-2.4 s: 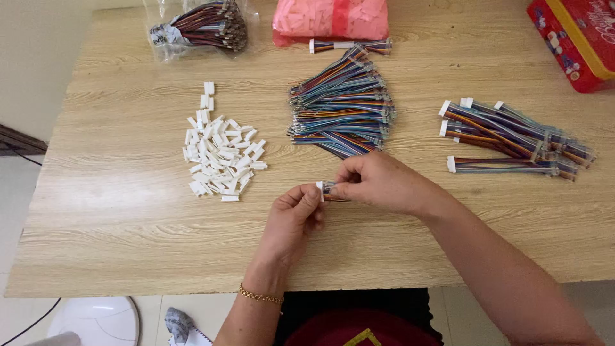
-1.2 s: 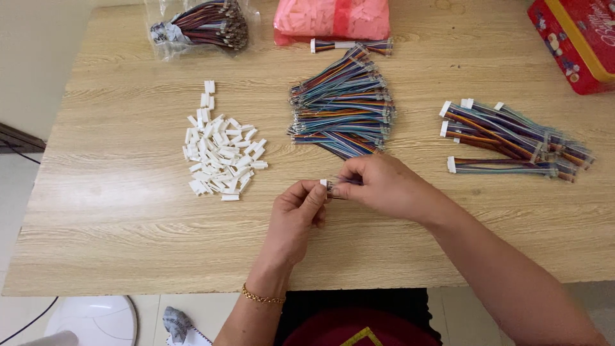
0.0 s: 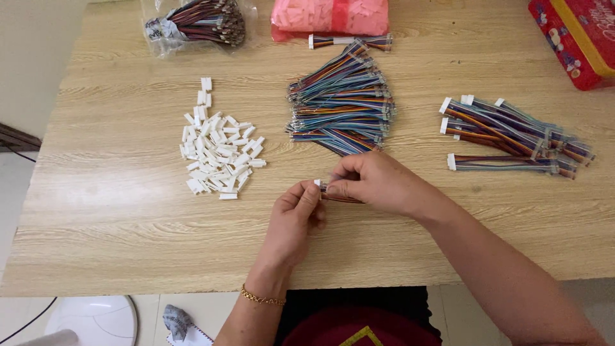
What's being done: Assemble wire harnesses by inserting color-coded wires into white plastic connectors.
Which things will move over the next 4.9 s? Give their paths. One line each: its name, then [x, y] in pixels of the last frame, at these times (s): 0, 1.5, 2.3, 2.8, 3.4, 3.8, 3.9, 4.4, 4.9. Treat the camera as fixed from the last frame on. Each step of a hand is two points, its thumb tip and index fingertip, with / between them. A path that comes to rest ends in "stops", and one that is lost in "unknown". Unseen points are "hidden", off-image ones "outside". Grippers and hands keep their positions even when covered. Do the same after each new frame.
right hand: [328, 192]/[335, 188] [332, 190]/[338, 188] [330, 187]/[340, 185] [337, 172]/[334, 168] [335, 187]/[336, 188] [336, 185]/[342, 186] [336, 187]/[341, 183] [333, 187]/[337, 184] [330, 190]/[334, 186]

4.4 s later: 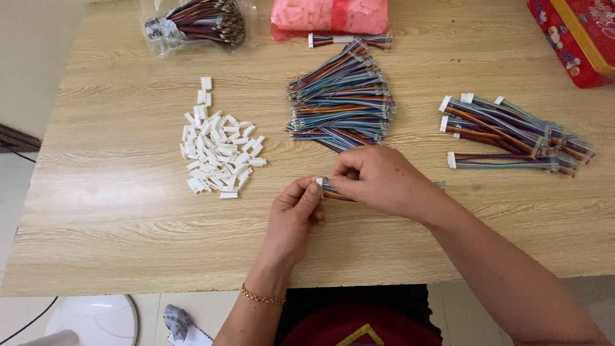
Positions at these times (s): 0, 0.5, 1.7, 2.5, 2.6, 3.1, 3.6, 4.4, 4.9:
multicolored wire harness with white connector: [361, 193] [365, 188] [354, 188] [465, 135] [504, 128] [511, 127] stops
bundle of color-coded wires: hidden hidden hidden hidden hidden [341, 99] [342, 92] [305, 153] [307, 148]
left hand: [315, 185]/[322, 186] [317, 187]/[324, 184] [309, 179]/[319, 184] [308, 175]/[306, 155] [299, 174]/[297, 153] [313, 188]/[313, 173] [320, 193]/[323, 178] [336, 166]/[347, 166] [333, 166]/[347, 170]
right hand: [333, 184]/[338, 182] [330, 187]/[335, 184] [336, 187]/[341, 188] [427, 134]/[425, 137] [464, 119]/[462, 117] [373, 103]/[382, 91] [373, 99]/[382, 87] [354, 157]/[347, 157] [359, 159]/[352, 157]

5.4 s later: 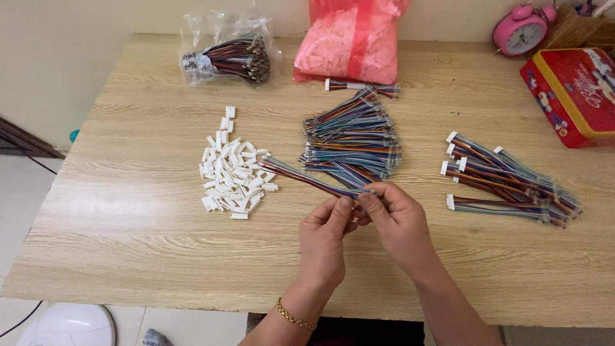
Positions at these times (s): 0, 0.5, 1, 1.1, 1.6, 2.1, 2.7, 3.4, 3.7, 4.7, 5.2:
bundle of color-coded wires: [315, 181] [317, 184] [321, 187] [317, 186] [339, 196] [350, 206] [365, 211] [373, 214] [365, 210] [374, 210] [368, 211]
left hand: [345, 199]/[356, 203] [342, 199]/[352, 205] [336, 199]/[342, 204] [333, 197]/[338, 203] [279, 180]/[287, 179] [320, 189]/[325, 198] [328, 200]/[333, 205] [326, 200]/[330, 203] [319, 196]/[325, 199] [272, 193]/[273, 176] [317, 211]/[320, 196]
right hand: [366, 196]/[358, 195] [363, 199]/[356, 199] [366, 201]/[360, 198] [364, 202]/[360, 198] [382, 209]/[377, 207] [362, 195]/[368, 176] [339, 202]/[330, 200] [341, 211]/[340, 217] [332, 205]/[327, 206] [341, 203]/[339, 208] [335, 205]/[331, 208]

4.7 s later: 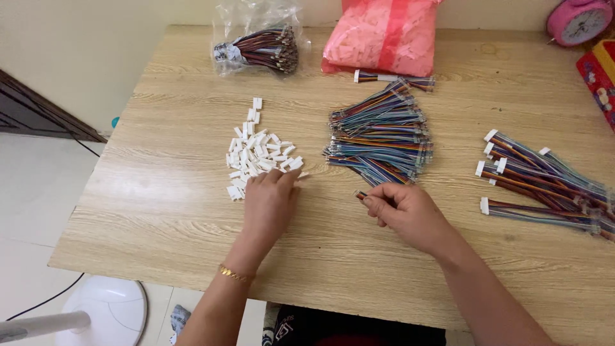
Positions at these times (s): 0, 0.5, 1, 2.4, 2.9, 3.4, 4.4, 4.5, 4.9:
bundle of color-coded wires: [401, 210] [394, 211] [402, 212] [410, 219] [415, 221] [413, 220] [415, 221] stops
left hand: [296, 187]/[298, 171] [340, 208]/[344, 193] [330, 197]/[333, 182] [340, 206]/[349, 190] [342, 207]/[351, 193] stops
right hand: [366, 201]/[364, 206] [359, 204]/[355, 206] [363, 209]/[363, 215] [367, 220]/[372, 223] [368, 221]/[373, 221] [368, 219]/[371, 223] [367, 219]/[372, 224] [368, 220]/[371, 223] [364, 219]/[369, 220]

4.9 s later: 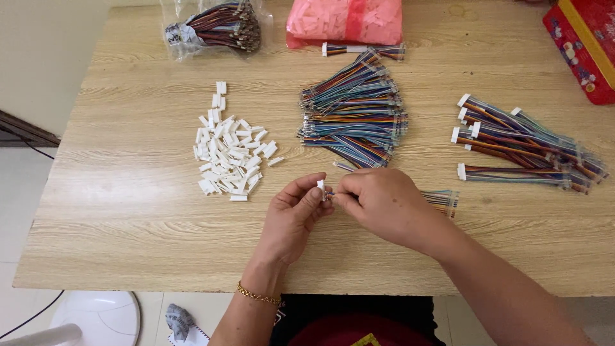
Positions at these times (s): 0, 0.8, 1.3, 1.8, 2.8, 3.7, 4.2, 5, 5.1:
bundle of color-coded wires: [393, 198] [392, 198] [390, 192] [392, 194] [348, 171] [313, 170] [345, 179] [369, 184] [369, 185]
left hand: [317, 190]/[323, 177] [320, 193]/[324, 180] [324, 192]/[330, 179] [326, 192]/[330, 180] [292, 179]/[297, 174] [344, 174]/[350, 170] [291, 159]/[301, 156] [330, 171]/[340, 165] [332, 173]/[337, 165]
right hand: [338, 199]/[344, 199] [342, 201]/[348, 201] [338, 201]/[342, 198] [339, 196]/[339, 196] [380, 157]/[378, 164] [356, 174]/[355, 178] [386, 180]/[384, 183] [341, 176]/[338, 178] [342, 174]/[340, 177]

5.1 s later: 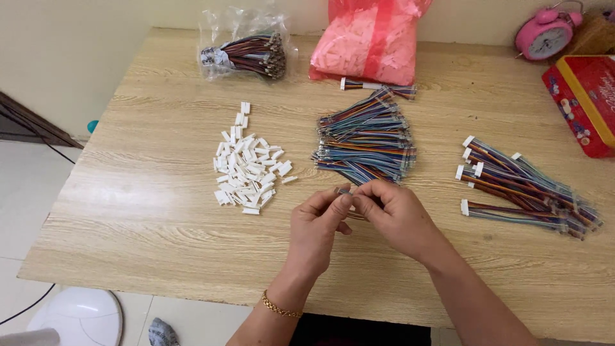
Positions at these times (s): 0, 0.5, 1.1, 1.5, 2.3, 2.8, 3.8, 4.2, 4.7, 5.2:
bundle of color-coded wires: [380, 211] [384, 218] [385, 224] [380, 231] [380, 223] stops
small white plastic connector: hidden [348, 219] [339, 226] [332, 231] hidden hidden [335, 212] stops
left hand: [346, 197]/[351, 190] [339, 196]/[346, 196] [341, 196]/[348, 201] [327, 195]/[343, 202] [341, 216]/[346, 199] [341, 215]/[347, 201] [327, 208]/[335, 202] [328, 209]/[340, 203] [331, 210]/[340, 216] [330, 211]/[339, 214]
right hand: [355, 199]/[352, 201] [359, 202]/[357, 208] [356, 206]/[352, 205] [357, 206]/[357, 209] [357, 207]/[358, 214] [357, 209]/[357, 216] [353, 214]/[358, 216] stops

